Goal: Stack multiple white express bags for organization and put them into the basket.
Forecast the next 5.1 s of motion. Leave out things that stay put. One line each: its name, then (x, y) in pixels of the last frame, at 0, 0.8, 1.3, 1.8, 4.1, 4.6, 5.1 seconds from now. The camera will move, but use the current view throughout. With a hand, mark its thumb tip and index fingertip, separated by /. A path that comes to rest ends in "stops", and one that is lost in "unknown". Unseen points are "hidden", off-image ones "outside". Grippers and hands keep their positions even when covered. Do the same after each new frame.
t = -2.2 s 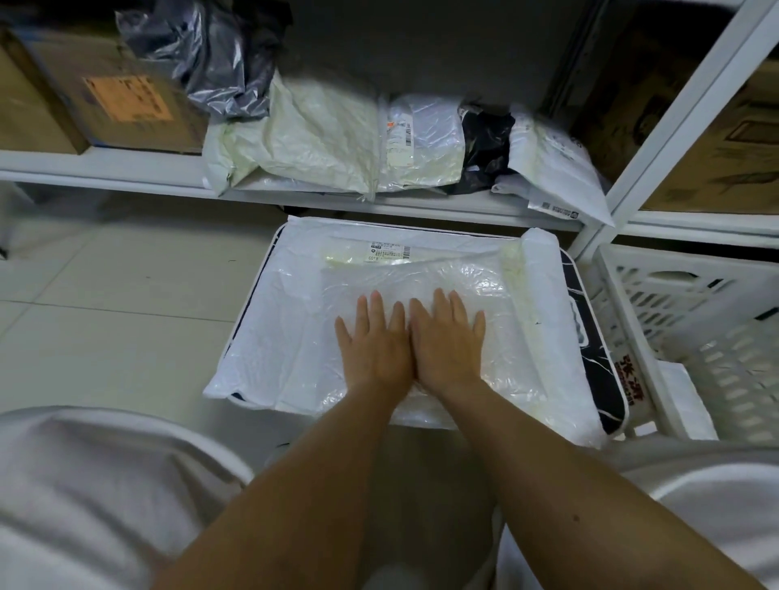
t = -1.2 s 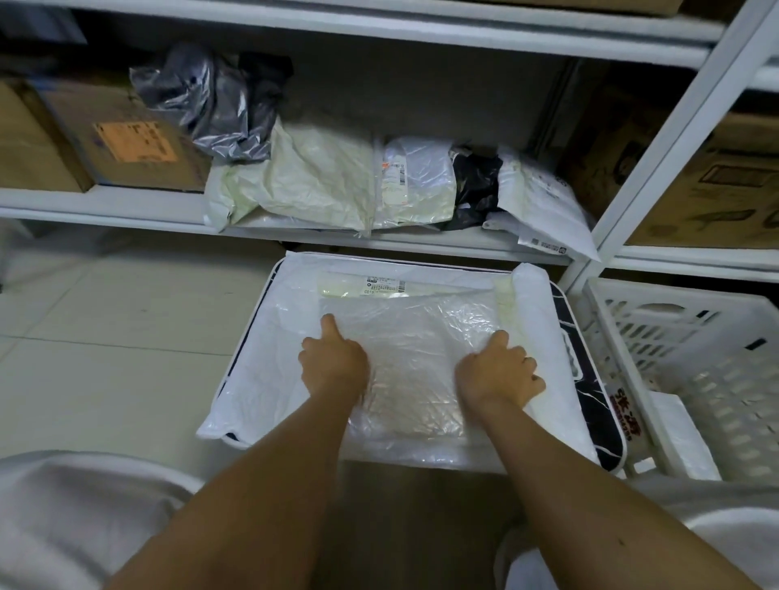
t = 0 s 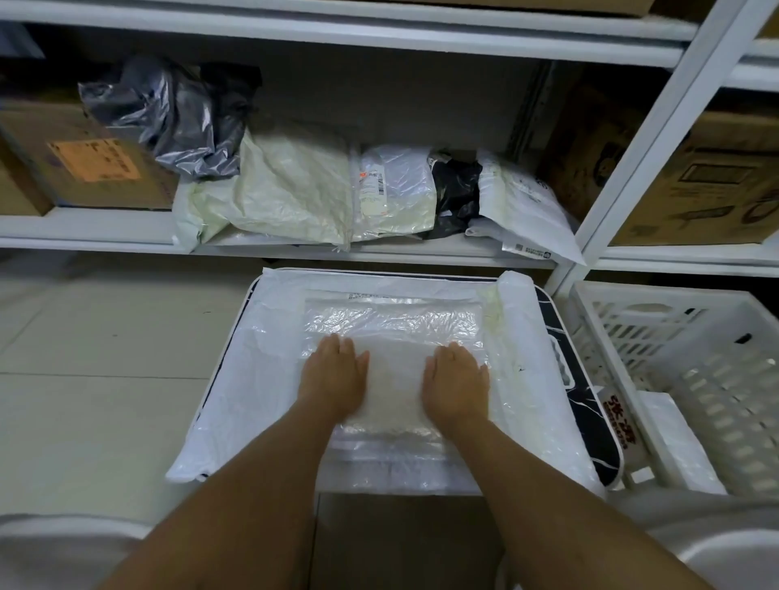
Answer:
stack of white express bags: (393, 377) (397, 378) (396, 411) (424, 429) (707, 435) stops
left hand: (362, 348)/(345, 344) (237, 373)/(211, 365) (275, 392)/(267, 370) (259, 387)/(250, 353) (630, 421)/(647, 370) (613, 416)/(623, 397) (612, 418)/(631, 404)
right hand: (433, 357)/(440, 351) (526, 371)/(562, 388) (526, 398)/(562, 358) (617, 387)/(606, 329) unknown

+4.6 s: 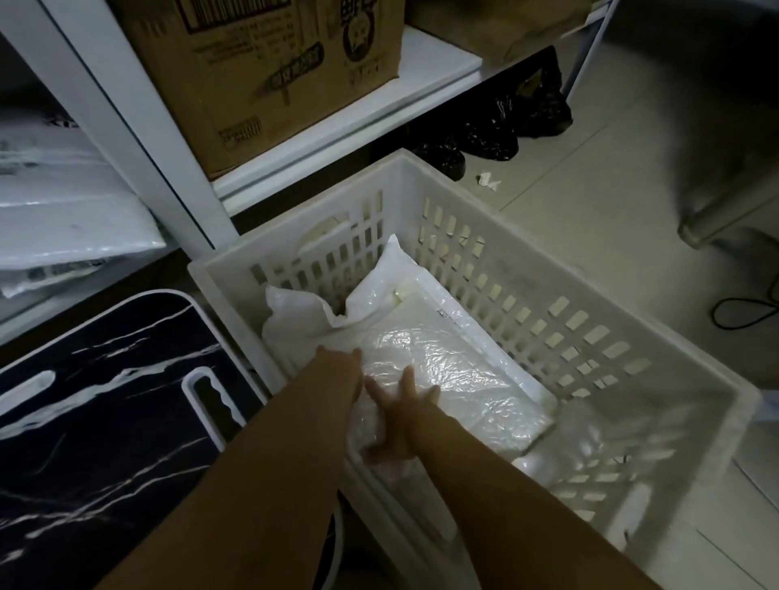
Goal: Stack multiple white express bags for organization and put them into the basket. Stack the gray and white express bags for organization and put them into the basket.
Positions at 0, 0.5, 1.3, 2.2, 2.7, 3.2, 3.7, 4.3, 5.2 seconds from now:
stack of white express bags: (426, 371) (433, 370) (339, 385) stops
left hand: (356, 384)/(362, 344) (356, 387)/(373, 346) (300, 386)/(309, 347) unknown
right hand: (358, 461)/(367, 376) (358, 448)/(372, 371) (354, 355)/(357, 336) outside outside outside outside unknown

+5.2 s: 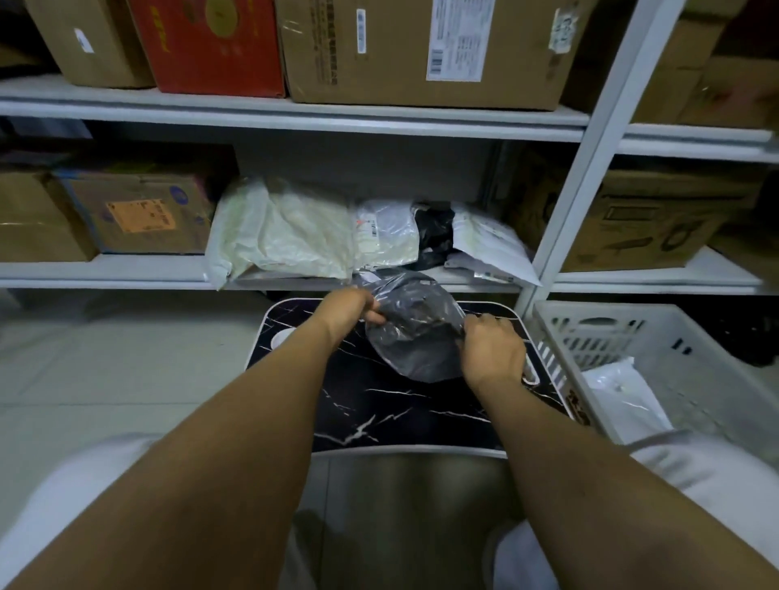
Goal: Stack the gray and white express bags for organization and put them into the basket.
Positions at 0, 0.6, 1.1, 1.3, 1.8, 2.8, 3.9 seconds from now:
gray express bag: (414, 326) (400, 355) (402, 350) (402, 352) (399, 355) stops
left hand: (373, 302)/(386, 312) (345, 356)/(331, 345) (401, 378)/(396, 344) (401, 390)/(392, 355) (399, 358)/(391, 324) (394, 341)/(385, 318) (398, 390)/(383, 363)
right hand: (469, 334)/(471, 323) (393, 369)/(403, 372) (400, 393)/(406, 363) (401, 396)/(406, 366) (402, 349)/(403, 330) (396, 342)/(403, 321) (403, 390)/(415, 364)

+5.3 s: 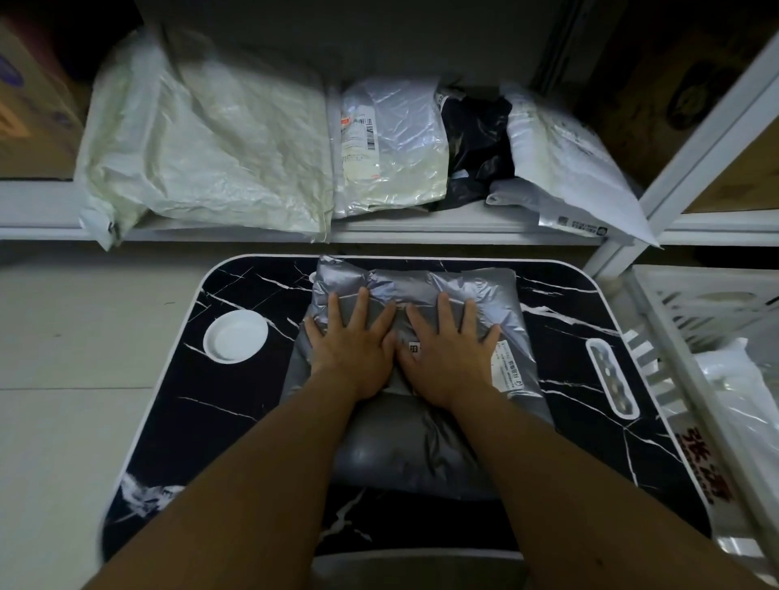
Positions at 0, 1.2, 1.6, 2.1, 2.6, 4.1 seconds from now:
gray express bag: (414, 371) (400, 389) (404, 295) stops
white express bag with black logo: (570, 164) (570, 164) (570, 164) (576, 158) (635, 157) (431, 384)
left hand: (395, 329)/(391, 292) (373, 449)/(324, 382) (363, 297)/(336, 253) (434, 290)/(408, 248) (473, 292)/(443, 243) (351, 488)/(364, 449)
right hand: (396, 338)/(410, 297) (449, 418)/(473, 379) (489, 287)/(515, 252) (522, 225)/(524, 175) (607, 215)/(659, 120) (610, 448)/(587, 434)

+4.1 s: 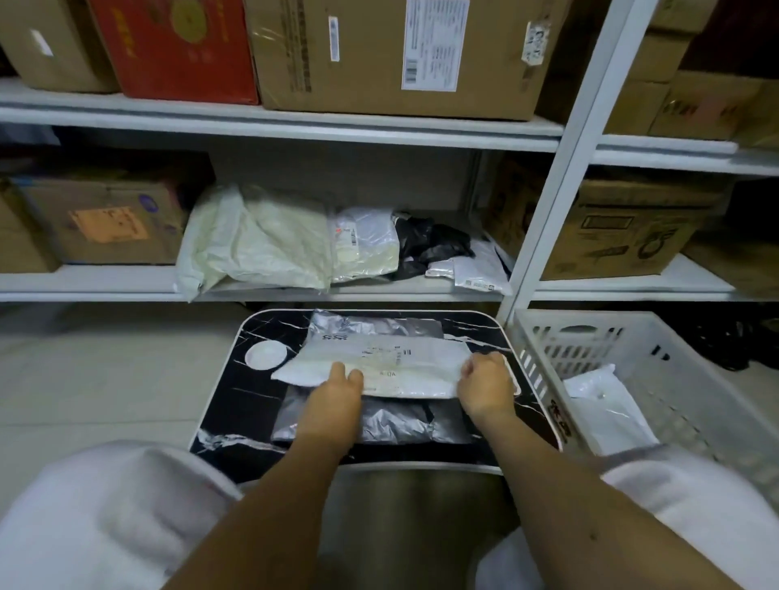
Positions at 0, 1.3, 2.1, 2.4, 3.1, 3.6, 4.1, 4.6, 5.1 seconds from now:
white express bag with black logo: (389, 365) (388, 388) (387, 396) (387, 400) (388, 399) (392, 398) (389, 408) stops
left hand: (345, 400)/(352, 382) (375, 383)/(356, 362) (379, 358)/(370, 343) (379, 367)/(362, 339) (376, 394)/(360, 364) (369, 402)/(356, 372) (288, 308)/(272, 295) (257, 313)/(248, 303) (257, 311)/(249, 298)
right hand: (475, 377)/(468, 375) (379, 382)/(392, 365) (381, 363)/(388, 347) (384, 367)/(399, 342) (382, 384)/(396, 361) (391, 400)/(398, 373) (320, 321)/(318, 299) (271, 296)/(258, 288) (286, 257)/(274, 235)

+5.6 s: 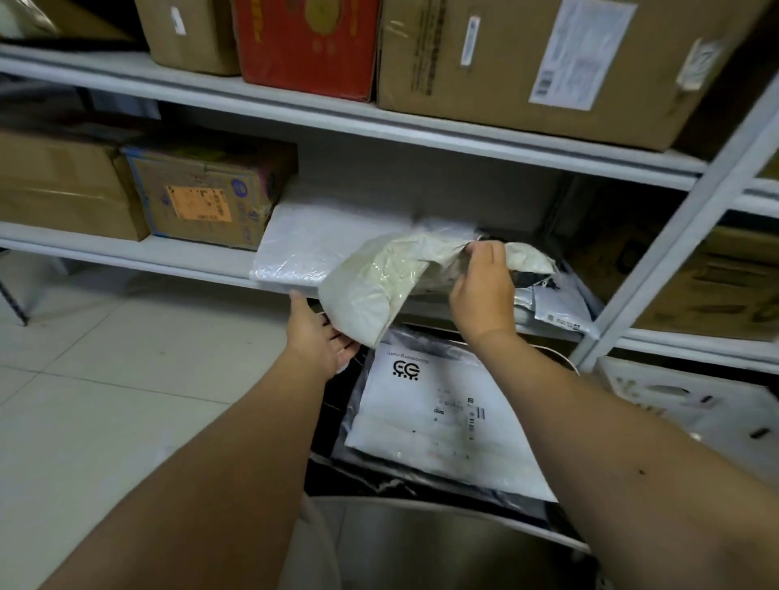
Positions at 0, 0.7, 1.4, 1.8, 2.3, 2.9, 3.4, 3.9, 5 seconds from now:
yellowish-white express bag: (414, 270) (478, 391) (466, 398) (465, 402) (462, 409) (456, 416) (463, 442) (457, 442) (447, 430)
left hand: (307, 291)/(345, 309) (404, 399)/(413, 364) (462, 401)/(458, 367) (463, 434)/(452, 396) (451, 369)/(446, 348) (458, 376)/(441, 352) (410, 318)/(393, 313) (389, 320)/(380, 318) (427, 369)/(421, 344)
right hand: (469, 271)/(465, 253) (585, 455)/(580, 451) (470, 401)/(470, 371) (469, 434)/(473, 402) (488, 377)/(492, 373) (465, 378)/(474, 363) (528, 346)/(542, 354) (548, 347)/(557, 348) (485, 377)/(497, 354)

